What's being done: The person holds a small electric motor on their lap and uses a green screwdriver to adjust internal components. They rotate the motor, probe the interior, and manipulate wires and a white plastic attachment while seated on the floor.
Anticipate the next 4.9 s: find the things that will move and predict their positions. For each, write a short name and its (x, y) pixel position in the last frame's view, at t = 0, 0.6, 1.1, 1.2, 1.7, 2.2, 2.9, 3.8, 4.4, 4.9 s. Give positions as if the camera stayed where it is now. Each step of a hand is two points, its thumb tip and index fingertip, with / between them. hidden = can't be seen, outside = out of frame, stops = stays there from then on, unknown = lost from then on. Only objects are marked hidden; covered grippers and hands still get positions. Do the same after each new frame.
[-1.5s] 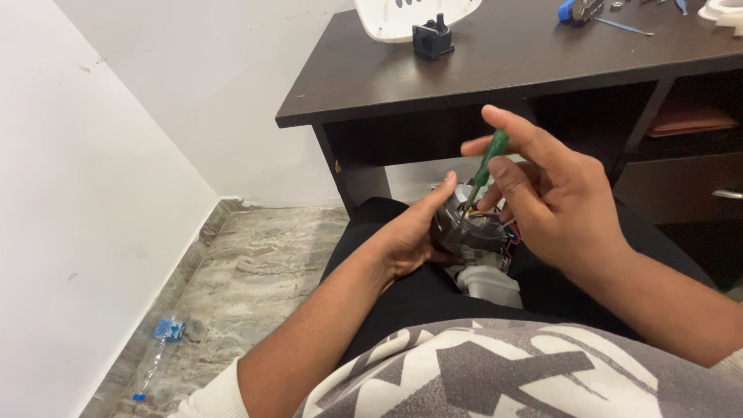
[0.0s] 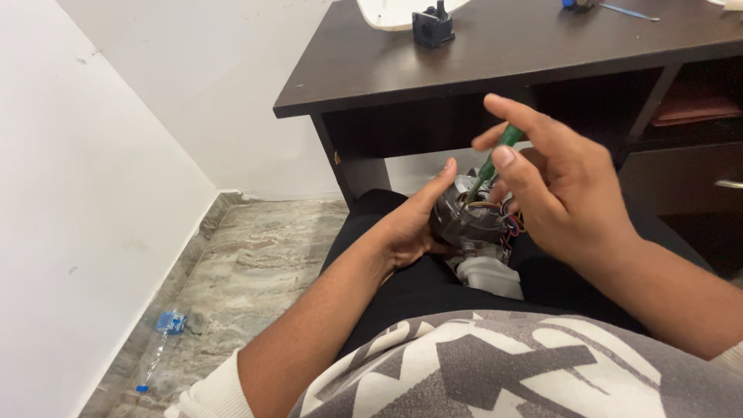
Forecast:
green screwdriver: (490, 167) (491, 171) (489, 169) (486, 171) (484, 168) (548, 221) (552, 254) (550, 251) (547, 250) (548, 259)
electric motor with wires and white bracket: (471, 221) (472, 221) (472, 220) (473, 221) (474, 223) (477, 210) (491, 222) (498, 219) (500, 226) (498, 226)
left hand: (448, 161)/(492, 199) (448, 162)/(490, 194) (451, 163)/(490, 191) (451, 163)/(491, 190) (457, 166)/(487, 192) (473, 172)/(473, 195) (523, 187)/(478, 196) (523, 176)/(487, 210) (531, 181)/(479, 191) (525, 179)/(483, 195)
right hand: (498, 154)/(490, 106) (497, 159)/(498, 98) (492, 163)/(496, 116) (488, 162)/(491, 117) (485, 161)/(495, 121) (544, 244)/(547, 217) (567, 269)/(563, 254) (558, 276)/(548, 242) (557, 250)/(566, 275) (559, 251)/(558, 286)

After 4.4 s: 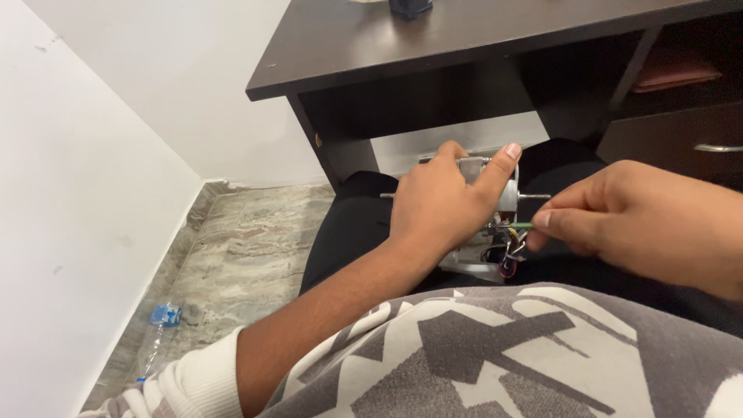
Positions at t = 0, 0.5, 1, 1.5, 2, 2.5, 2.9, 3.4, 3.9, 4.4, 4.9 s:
green screwdriver: (532, 225) (534, 235) (582, 66) outside outside stops
electric motor with wires and white bracket: (485, 204) (483, 204) (455, 182) (458, 190) (416, 132) (442, 151) (452, 137) (444, 158) (435, 177) (436, 170) (419, 166)
left hand: (514, 156)/(463, 169) (507, 154)/(467, 173) (445, 138)/(446, 167) (442, 143)/(443, 171) (361, 103)/(415, 102) (394, 127)/(443, 140) (411, 111)/(443, 146) (401, 110)/(455, 130) (399, 123)/(458, 153) (401, 129)/(452, 151) (389, 125)/(439, 160)
right hand: (543, 225)/(552, 250) (546, 226)/(546, 261) (613, 82)/(601, 73) outside (523, 143)/(479, 198) (485, 171)/(475, 217) (501, 171)/(484, 206) (520, 163)/(484, 202) (506, 163)/(481, 209) (521, 140)/(477, 194) (495, 188)/(507, 148)

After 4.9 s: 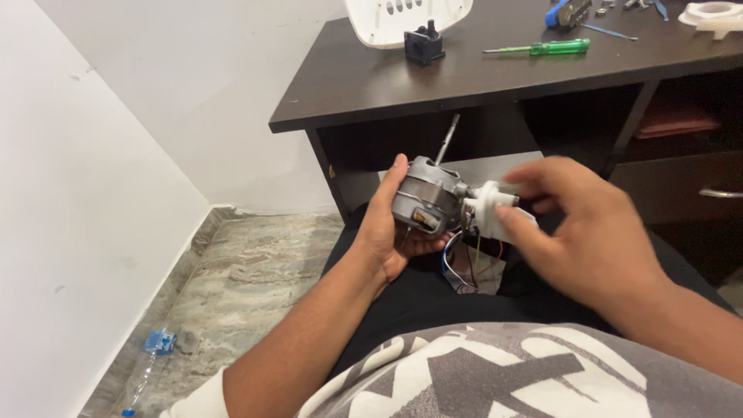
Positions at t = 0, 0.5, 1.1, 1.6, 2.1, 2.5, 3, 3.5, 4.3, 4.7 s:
electric motor with wires and white bracket: (426, 196) (450, 204) (521, 154) (513, 171) (533, 201) (514, 206) (499, 110) (487, 131) (479, 169) (481, 165)
left hand: (399, 158)/(444, 190) (424, 157)/(457, 198) (561, 222)/(509, 146) (458, 179)/(471, 171) (423, 222)/(441, 210) (427, 232)/(439, 201) (398, 118)/(494, 131) (430, 109)/(497, 110) (486, 213)/(475, 178) (481, 217)/(463, 168)
right hand: (498, 221)/(509, 183) (479, 253)/(484, 233) (555, 186)/(545, 206) (537, 189)/(537, 209) (528, 219)/(556, 230) (517, 233)/(543, 239) (620, 112)/(582, 149) (563, 132)/(533, 160) (503, 201)/(510, 218) (523, 190)/(514, 201)

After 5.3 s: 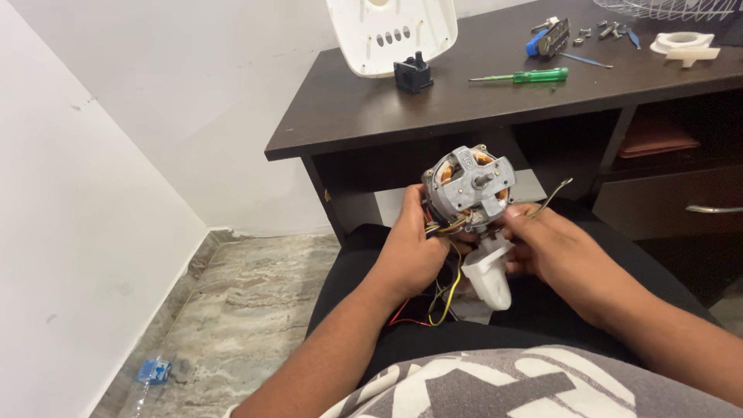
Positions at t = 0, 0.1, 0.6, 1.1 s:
right hand: (515, 217)/(494, 226) (493, 238)/(494, 223) (473, 280)/(506, 218) (500, 248)/(494, 198)

